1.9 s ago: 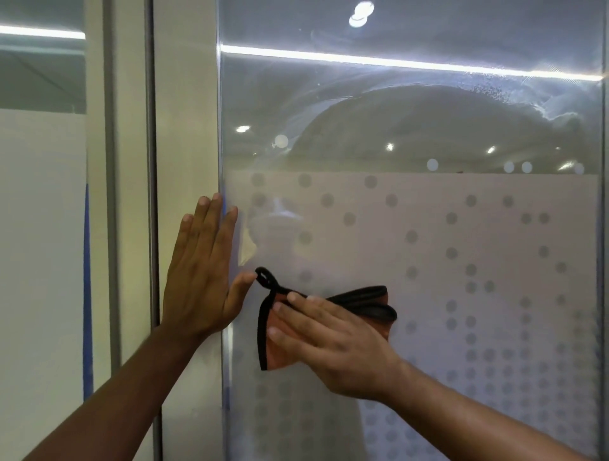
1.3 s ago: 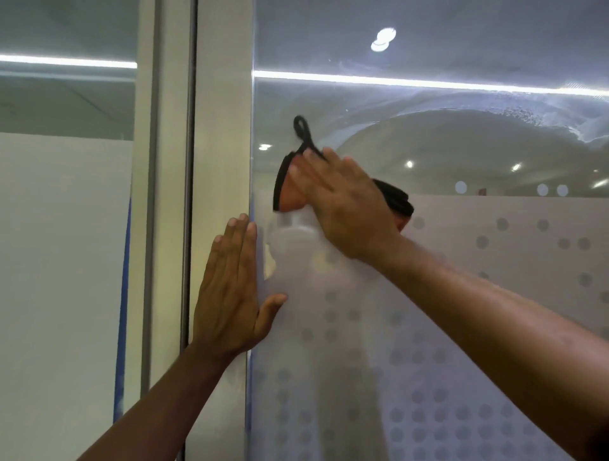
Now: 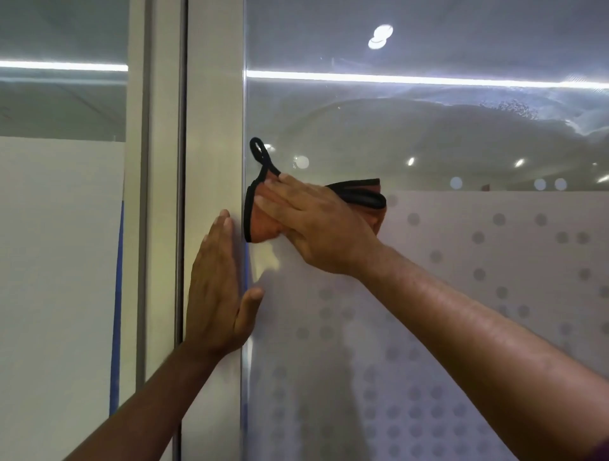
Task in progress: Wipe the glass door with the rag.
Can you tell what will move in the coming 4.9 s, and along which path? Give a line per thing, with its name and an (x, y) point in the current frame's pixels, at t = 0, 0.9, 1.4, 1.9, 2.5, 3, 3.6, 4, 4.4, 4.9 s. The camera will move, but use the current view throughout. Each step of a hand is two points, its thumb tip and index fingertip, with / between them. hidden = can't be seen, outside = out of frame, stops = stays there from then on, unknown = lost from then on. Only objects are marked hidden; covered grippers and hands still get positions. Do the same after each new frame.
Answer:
orange rag with black trim: (309, 207) (379, 358) (562, 287) outside (524, 359) (349, 363) (287, 429) (381, 428) (530, 380) outside
left hand: (261, 276)/(223, 222) (320, 300)/(298, 247) (336, 308)/(312, 257) (326, 305)/(308, 258) (333, 303)/(308, 257) (262, 338)/(243, 287) (253, 362)/(236, 305) (322, 393)/(298, 339) (362, 370)/(340, 321) (371, 371)/(348, 321)
right hand: (284, 220)/(265, 190) (374, 366)/(345, 362) (554, 297)/(546, 264) outside (491, 354)/(515, 327) (323, 373)/(345, 331) (271, 450)/(251, 425) (374, 440)/(353, 418) (523, 394)/(513, 365) outside

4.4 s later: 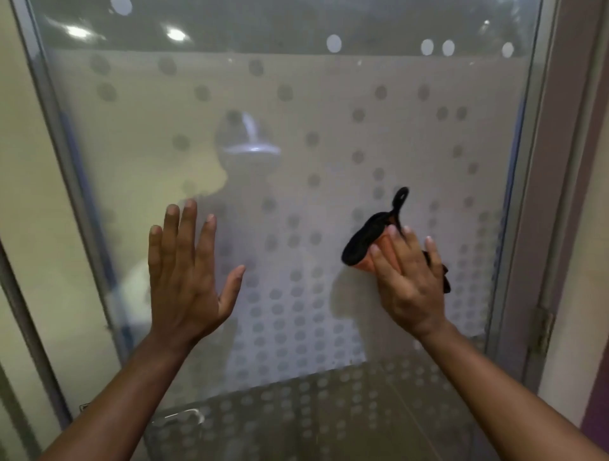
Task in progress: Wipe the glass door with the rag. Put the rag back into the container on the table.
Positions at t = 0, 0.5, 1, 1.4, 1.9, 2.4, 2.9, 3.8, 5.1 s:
orange rag with black trim: (393, 252) (489, 246) (457, 281) (368, 302) (264, 358) (398, 302) (446, 217) (300, 160) outside
left hand: (233, 260)/(199, 213) (244, 260)/(212, 213) (241, 260)/(210, 216) (241, 260)/(211, 215) (241, 260)/(213, 215) (241, 260)/(213, 215) (243, 260)/(213, 214) (248, 263)/(216, 216) outside
right hand: (389, 265)/(379, 240) (482, 253)/(496, 226) (435, 287)/(456, 264) (348, 312)/(362, 283) (261, 381)/(240, 362) (392, 318)/(384, 293) (431, 211)/(458, 183) (286, 180)/(270, 131) outside/(76, 423)

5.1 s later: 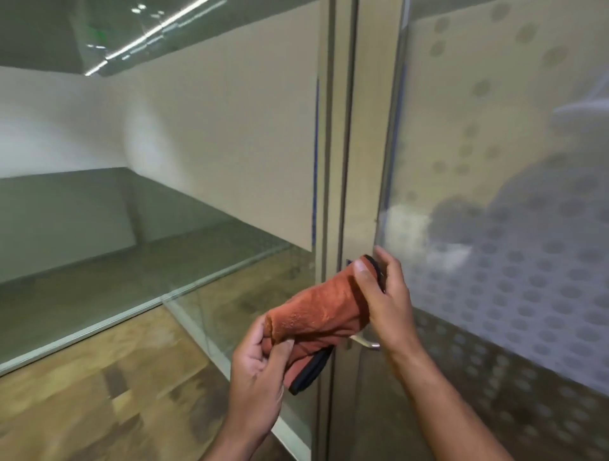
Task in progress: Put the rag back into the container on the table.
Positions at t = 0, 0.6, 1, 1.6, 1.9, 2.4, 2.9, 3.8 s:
orange rag with black trim: (319, 318) outside outside hidden outside outside outside hidden
left hand: (282, 343)/(292, 321) outside outside unknown
right hand: (349, 268)/(360, 249) outside outside outside outside outside unknown

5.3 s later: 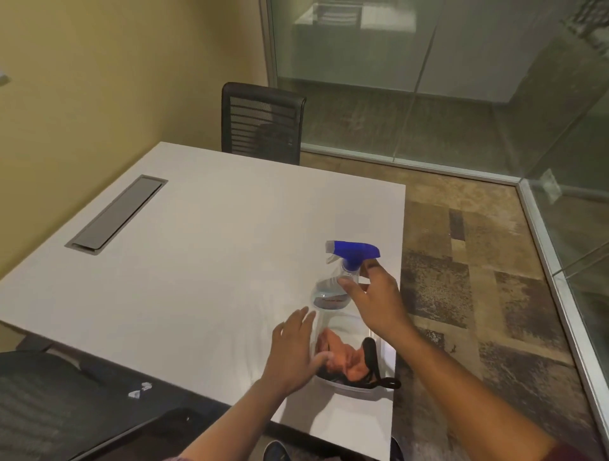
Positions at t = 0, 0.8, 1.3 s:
spray bottle with blue nozzle: (341, 278) (356, 304) (355, 306)
left hand: (335, 347)/(312, 306) (351, 383)/(324, 318) (353, 384)/(327, 318)
right hand: (340, 278)/(350, 266) (356, 304)/(363, 292) (361, 343)/(379, 320)

